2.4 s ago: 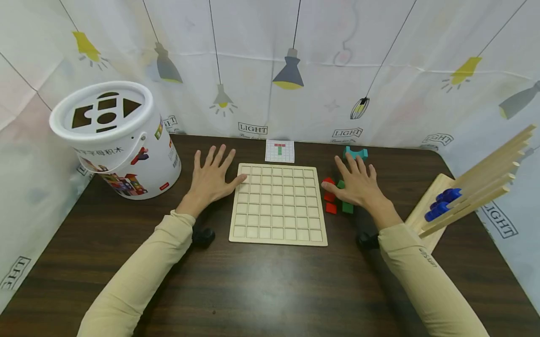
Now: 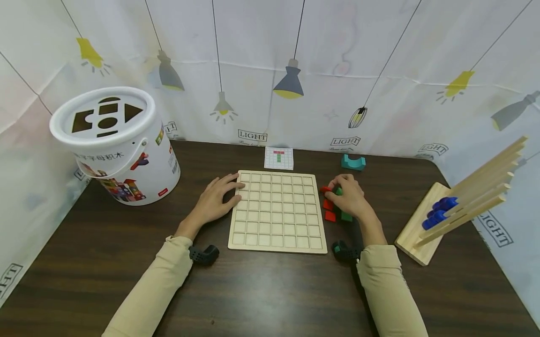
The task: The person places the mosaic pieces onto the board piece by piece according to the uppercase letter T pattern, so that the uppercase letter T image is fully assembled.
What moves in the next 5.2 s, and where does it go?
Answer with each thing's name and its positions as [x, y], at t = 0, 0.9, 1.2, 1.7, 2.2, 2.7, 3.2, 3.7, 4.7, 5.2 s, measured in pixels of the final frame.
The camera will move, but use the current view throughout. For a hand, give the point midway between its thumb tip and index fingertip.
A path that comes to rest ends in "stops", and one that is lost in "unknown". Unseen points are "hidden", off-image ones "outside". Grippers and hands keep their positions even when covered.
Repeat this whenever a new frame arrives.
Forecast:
red square tile: [326, 189] [314, 179] [304, 181] [293, 182] [283, 183] [269, 185] stops
right hand: [336, 191] [324, 179] [315, 178] [304, 179] [294, 180] [281, 181] [277, 183] [279, 181] [317, 194] [332, 207]

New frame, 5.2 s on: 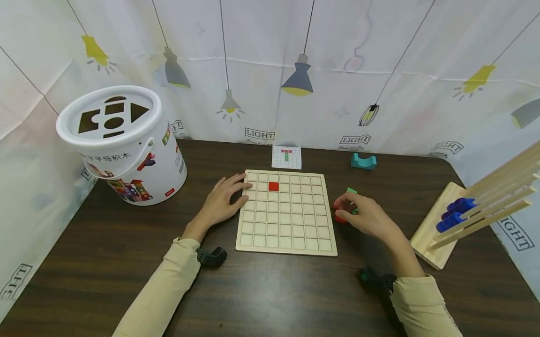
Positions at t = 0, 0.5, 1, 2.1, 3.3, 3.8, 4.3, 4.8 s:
red square tile: [339, 219] [339, 217] [339, 217] [323, 201] [296, 188] [289, 187] stops
right hand: [343, 209] [346, 215] [345, 216] [334, 198] [308, 185] [300, 183] [297, 183] [296, 184]

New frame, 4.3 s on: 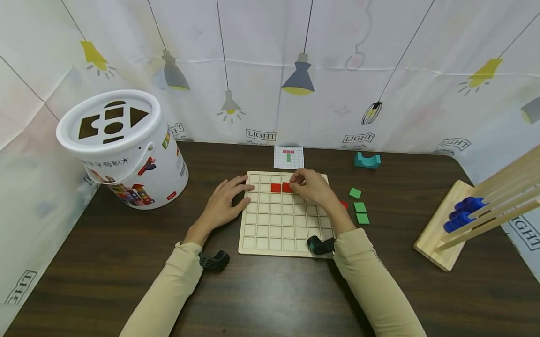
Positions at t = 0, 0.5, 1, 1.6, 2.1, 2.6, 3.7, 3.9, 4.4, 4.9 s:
red square tile: [344, 205] [344, 205] [344, 205] [344, 205] [344, 205] [339, 205] [341, 209] [340, 209] [335, 207] [326, 204]
right hand: [299, 184] [298, 185] [298, 183] [316, 184] [336, 193] [345, 205] [347, 208] [347, 208] [341, 201] [334, 198]

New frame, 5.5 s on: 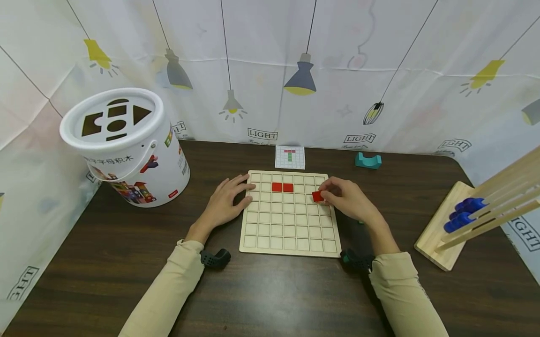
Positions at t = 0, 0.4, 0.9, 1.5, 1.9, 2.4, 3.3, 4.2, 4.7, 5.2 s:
red square tile: [318, 197] [316, 192] [310, 189] [301, 187] stops
right hand: [328, 192] [327, 188] [321, 185] [311, 182] [310, 185] [310, 185] [344, 179] [360, 190] [363, 190] [360, 180]

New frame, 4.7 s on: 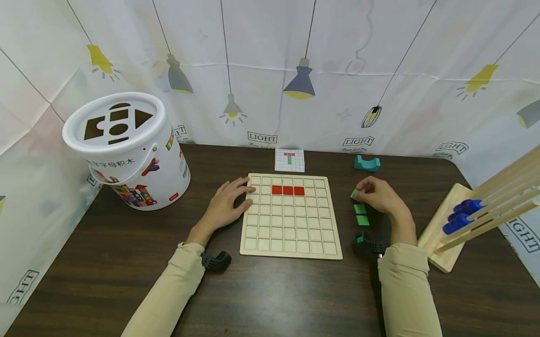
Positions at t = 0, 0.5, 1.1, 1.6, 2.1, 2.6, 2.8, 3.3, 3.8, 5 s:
green square tile: [355, 194] [352, 188] [338, 187] [326, 187] [318, 188] [311, 189] [307, 190] [297, 195] [291, 200] [288, 200]
right hand: [362, 192] [359, 183] [344, 181] [337, 182] [328, 183] [322, 186] [319, 186] [309, 191] [302, 195] [301, 194]

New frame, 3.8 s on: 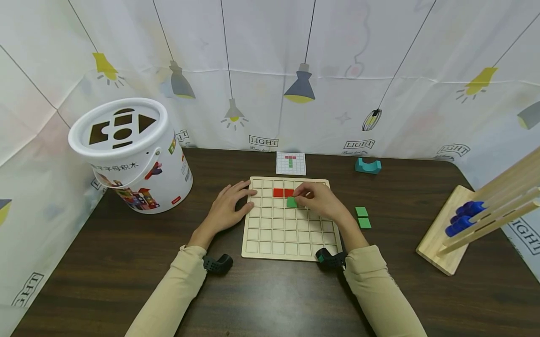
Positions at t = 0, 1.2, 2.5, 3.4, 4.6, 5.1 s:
right hand: [303, 197] [302, 196] [353, 207] [369, 221] [366, 221] [365, 218]

